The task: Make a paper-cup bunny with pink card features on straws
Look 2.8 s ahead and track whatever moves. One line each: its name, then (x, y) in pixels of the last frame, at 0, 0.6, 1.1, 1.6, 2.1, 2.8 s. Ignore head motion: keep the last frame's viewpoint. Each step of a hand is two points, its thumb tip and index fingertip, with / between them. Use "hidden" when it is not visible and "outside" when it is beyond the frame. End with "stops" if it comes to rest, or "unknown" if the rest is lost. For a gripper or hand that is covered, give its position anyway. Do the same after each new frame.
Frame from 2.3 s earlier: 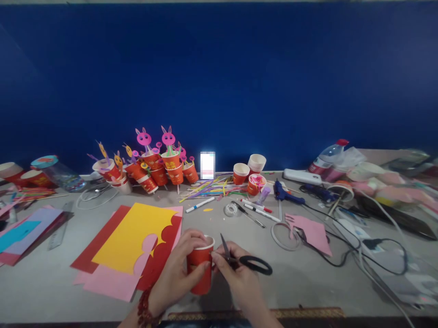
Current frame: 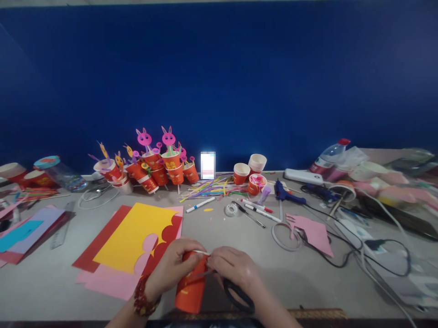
red paper cup: (192, 283) (189, 285) (200, 271) (207, 272) (209, 278) (211, 288)
black-handled scissors: (223, 280) (223, 288) (249, 252) (234, 253) (240, 253) (237, 247)
left hand: (202, 254)/(207, 262) (201, 256)/(204, 265) (201, 245)/(201, 253) (208, 253)/(207, 256) (203, 256)/(199, 259) (203, 271)/(199, 268)
right hand: (210, 271)/(206, 275) (210, 270)/(210, 279) (228, 245)/(227, 253) (220, 246)/(218, 251) (224, 246)/(221, 250) (224, 242)/(222, 248)

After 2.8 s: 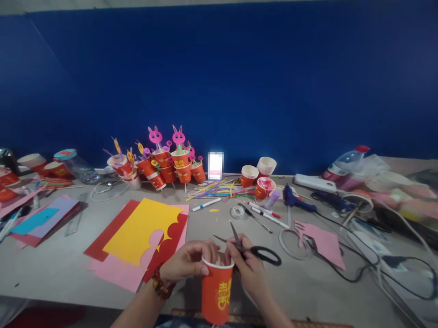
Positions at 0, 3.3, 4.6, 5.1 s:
red paper cup: (217, 289) (217, 269) (218, 257) (218, 260)
black-handled scissors: (244, 251) (251, 268) (251, 249) (255, 261)
left hand: (209, 271)/(205, 267) (219, 320)/(200, 246) (224, 275)/(202, 232) (218, 286)/(206, 237)
right hand: (231, 244)/(228, 250) (232, 257)/(233, 256) (236, 239)/(234, 250) (237, 249)/(234, 251)

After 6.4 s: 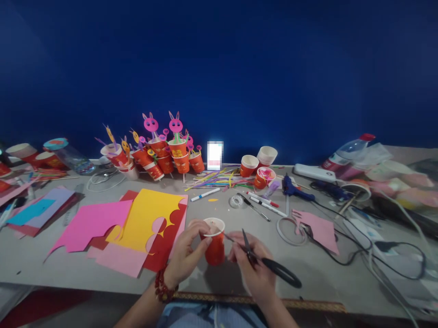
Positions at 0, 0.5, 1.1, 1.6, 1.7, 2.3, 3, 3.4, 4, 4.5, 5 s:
red paper cup: (214, 241) (213, 240) (211, 238) (211, 238) (211, 239) (208, 235) (206, 235) (204, 229) (203, 224) (205, 236) (203, 224)
black-handled scissors: (253, 257) (248, 263) (246, 267) (245, 265) (245, 265) (242, 267) (241, 263) (244, 256) (244, 250) (238, 259) (242, 248)
left hand: (209, 237)/(210, 240) (209, 237)/(212, 240) (208, 239)/(212, 240) (208, 238)/(211, 239) (208, 237)/(211, 239) (208, 239)/(211, 240) (209, 235)/(212, 236) (209, 233)/(213, 235) stops
right hand: (235, 244)/(229, 243) (232, 253)/(226, 261) (230, 256)/(225, 261) (231, 255)/(224, 258) (231, 256)/(224, 258) (229, 256)/(222, 261) (226, 252)/(220, 251) (226, 245)/(220, 245) (227, 238)/(223, 235) (225, 249)/(216, 248) (225, 238)/(220, 236)

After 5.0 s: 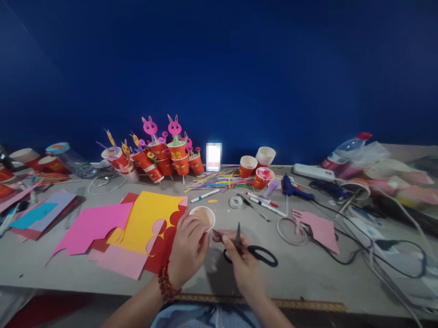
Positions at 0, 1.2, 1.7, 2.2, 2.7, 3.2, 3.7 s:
red paper cup: (203, 224) (202, 218) (204, 216) (210, 213) (212, 211) (213, 211) (203, 209)
black-handled scissors: (242, 248) (239, 248) (238, 245) (238, 245) (236, 248) (232, 252) (232, 249)
left hand: (207, 232)/(212, 232) (206, 231)/(215, 225) (208, 228)/(216, 222) (206, 227)/(211, 227) (207, 228)/(207, 227) (204, 227)/(201, 227) (202, 227)/(199, 224)
right hand: (224, 238)/(220, 237) (224, 237)/(217, 235) (224, 234)/(218, 231) (223, 234)/(218, 233) (221, 235)/(216, 234) (219, 240)/(212, 240) (217, 236)/(212, 237)

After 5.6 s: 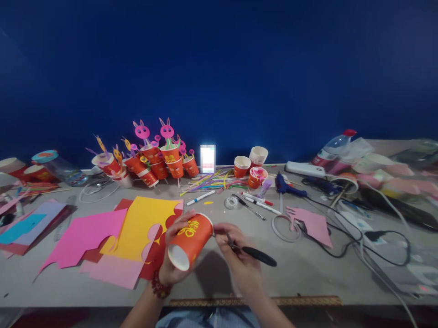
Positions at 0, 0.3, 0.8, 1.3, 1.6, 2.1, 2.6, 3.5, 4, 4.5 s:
red paper cup: (191, 241) (194, 255) (203, 255) (200, 253) (196, 260) (190, 266) (194, 264) (189, 273) (208, 228) (198, 229)
black-handled scissors: (237, 247) (235, 258) (236, 263) (236, 254) (232, 259) (232, 273) (234, 256) (228, 280) (240, 233) (231, 251)
left hand: (198, 253)/(182, 228) (184, 237)/(196, 212) (201, 235)/(201, 232) (205, 237)/(210, 243) (204, 236)/(203, 245) (207, 241)/(204, 249) (207, 238)/(205, 245) (209, 251)/(204, 256) (188, 252)/(201, 213) (201, 226)/(206, 219)
right hand: (220, 237)/(216, 245) (220, 243)/(212, 246) (220, 247)/(212, 249) (218, 245)/(215, 253) (218, 251)/(211, 257) (216, 260)/(210, 262) (216, 251)/(215, 262) (215, 267)/(211, 271) (225, 228)/(223, 229) (216, 246)/(213, 249)

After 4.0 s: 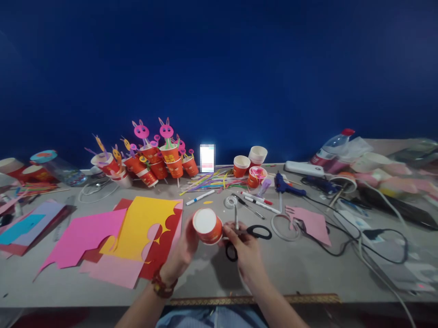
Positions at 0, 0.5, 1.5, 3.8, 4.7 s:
red paper cup: (208, 227) (198, 228) (194, 232) (185, 240) (196, 240)
black-handled scissors: (240, 232) (231, 249) (232, 253) (231, 254) (233, 275)
left hand: (189, 251)/(202, 212) (201, 225)/(206, 218) (201, 234)/(193, 217) (191, 244)/(192, 235) (199, 233)/(201, 226)
right hand: (225, 227)/(223, 228) (217, 245)/(214, 248) (216, 246)/(214, 257) (213, 244)/(217, 255) (216, 260)/(210, 271)

